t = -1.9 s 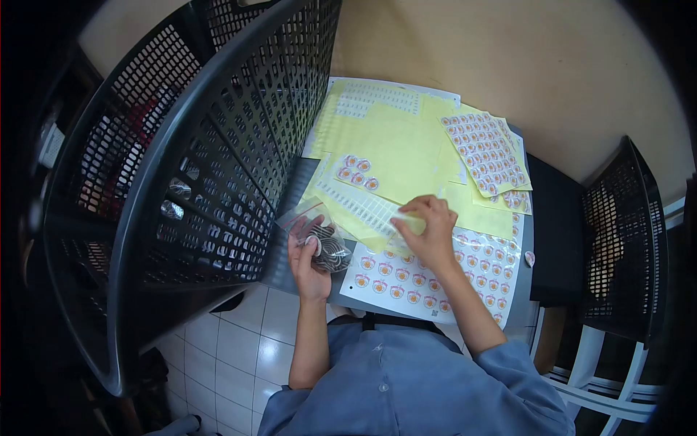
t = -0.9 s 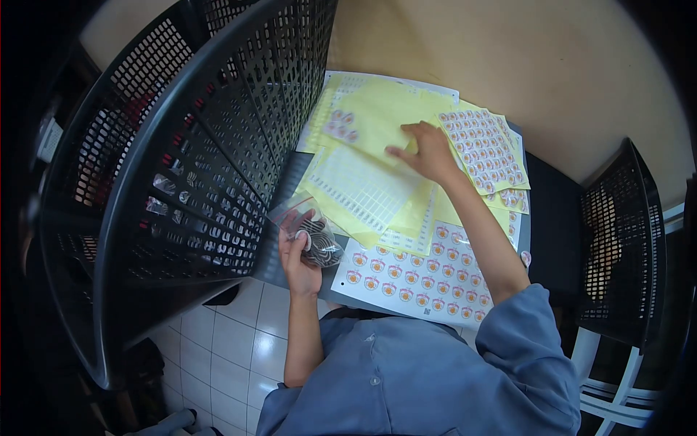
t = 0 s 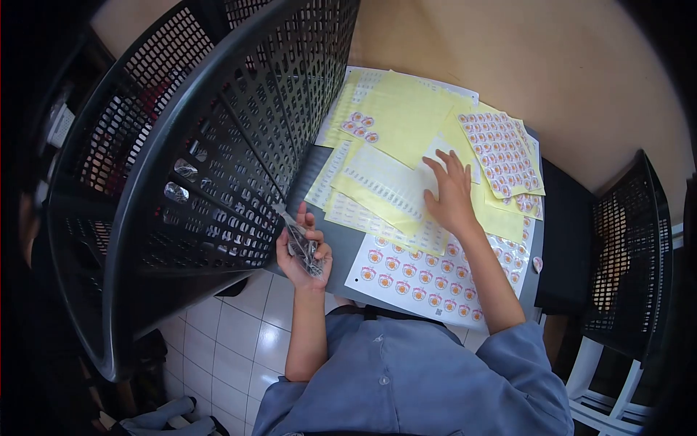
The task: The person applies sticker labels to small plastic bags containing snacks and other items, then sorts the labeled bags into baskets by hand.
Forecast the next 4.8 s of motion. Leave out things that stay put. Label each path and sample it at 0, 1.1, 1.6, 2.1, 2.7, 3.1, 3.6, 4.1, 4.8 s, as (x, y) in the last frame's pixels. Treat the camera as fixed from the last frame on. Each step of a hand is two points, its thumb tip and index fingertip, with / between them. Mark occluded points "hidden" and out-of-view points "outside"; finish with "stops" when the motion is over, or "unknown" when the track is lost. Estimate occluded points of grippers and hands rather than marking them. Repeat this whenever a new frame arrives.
small clear zip bag of dark swirl snacks: (302, 245) (320, 253) (344, 227) (339, 226) (333, 229) (333, 228) (352, 191) (353, 199) (381, 146)
yellow backing sheet with five round stickers: (399, 118) (392, 96) (399, 111) (386, 114) (383, 162) (383, 162) (409, 141) (414, 126) (431, 112)
yellow sheet half covered in small white labels: (391, 95) (391, 95) (391, 95) (391, 95) (391, 95) (392, 94) (511, 39) (512, 110) (525, 137)
yellow sheet half covered in small white labels: hidden hidden hidden hidden hidden hidden outside (491, 52) (516, 78)
left hand: (282, 230)/(302, 204) (302, 231)/(326, 204) (339, 202)/(352, 182) (330, 201)/(346, 187) (320, 204)/(336, 185) (320, 203)/(336, 183) (344, 168)/(357, 152) (360, 170)/(362, 134) (389, 126)/(389, 120)
right hand: (430, 192)/(430, 161) (392, 143)/(391, 127) (430, 182)/(449, 157) (434, 129)/(434, 123) (426, 111)/(443, 103) (431, 78)/(440, 75) (574, 68)/(572, 67) (552, 131)/(549, 127) (559, 164)/(556, 159)

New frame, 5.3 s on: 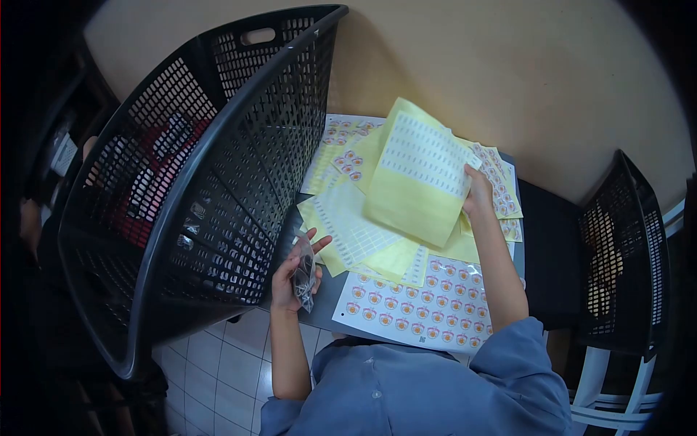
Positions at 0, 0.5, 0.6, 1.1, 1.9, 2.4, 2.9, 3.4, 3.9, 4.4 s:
small clear zip bag of dark swirl snacks: (304, 271) (302, 270) (303, 270) (299, 271) (297, 270) (330, 300) (409, 280) (401, 288) stops
yellow sheet mostly covered in small white labels: (348, 223) (348, 223) (348, 223) (348, 223) (348, 223) (348, 223) (348, 223) (371, 221) (340, 202) (357, 204)
yellow sheet half covered in small white labels: (419, 178) (413, 203) (413, 203) (413, 203) hidden hidden hidden hidden hidden hidden
yellow sheet half covered in small white labels: (414, 109) (449, 149) (457, 145) (456, 128) (406, 216) (408, 198) (418, 140) (401, 171) (391, 175) (391, 175)
left hand: (295, 257)/(314, 230) (292, 254)/(310, 233) (293, 254)/(309, 234) (287, 254)/(307, 234) (282, 252)/(302, 231) (328, 293)/(329, 274) (415, 282)/(407, 253) (371, 255)/(366, 232) (351, 217)/(349, 214) (335, 206)/(332, 207)
right hand: (464, 165)/(461, 163) (482, 164)/(483, 160) (500, 156)/(500, 154) (522, 145)/(519, 142) (422, 197)/(426, 163) (437, 171)/(434, 154) (461, 141)/(459, 133) (431, 167)/(425, 163) (415, 249)/(413, 220) (403, 240)/(400, 213)

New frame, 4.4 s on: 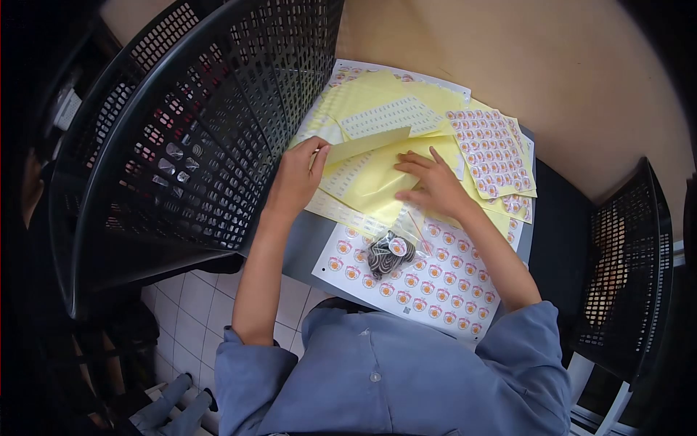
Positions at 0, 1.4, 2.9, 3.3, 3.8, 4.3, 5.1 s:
small clear zip bag of dark swirl snacks: (393, 249) (393, 249) (393, 249) (393, 249) (395, 249) (400, 233) (396, 206)
yellow sheet mostly covered in small white labels: (351, 147) (323, 176) stops
yellow sheet with a narrow strip of white labels: (370, 183) (369, 139) (375, 142) (378, 141) stops
left hand: (326, 148)/(324, 149) (347, 153)/(355, 137) (391, 180)/(393, 171) (384, 173)/(386, 167) (400, 254)/(388, 221) (407, 249)/(404, 220) (397, 241)/(376, 205)
right hand: (401, 196)/(401, 166) (418, 154)/(411, 138) (401, 181)/(406, 177) (421, 170)/(423, 171) (422, 236)/(419, 236) (415, 208)/(413, 197) (366, 225)/(373, 231)

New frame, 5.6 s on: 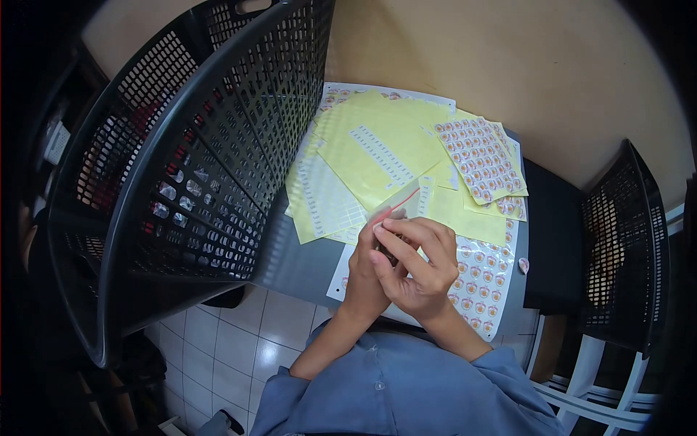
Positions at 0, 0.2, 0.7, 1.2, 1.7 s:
small clear zip bag of dark swirl snacks: (394, 220) (395, 223) (400, 232) (407, 238) (451, 237)
left hand: (412, 248)/(385, 211) (415, 252)/(383, 212) (413, 251)/(387, 214) (416, 250)/(403, 210) (451, 231)/(454, 211)
right hand: (378, 249)/(385, 233) (383, 250)/(395, 226) (380, 268)/(388, 237) (413, 242)/(428, 203) (464, 248)/(480, 212)

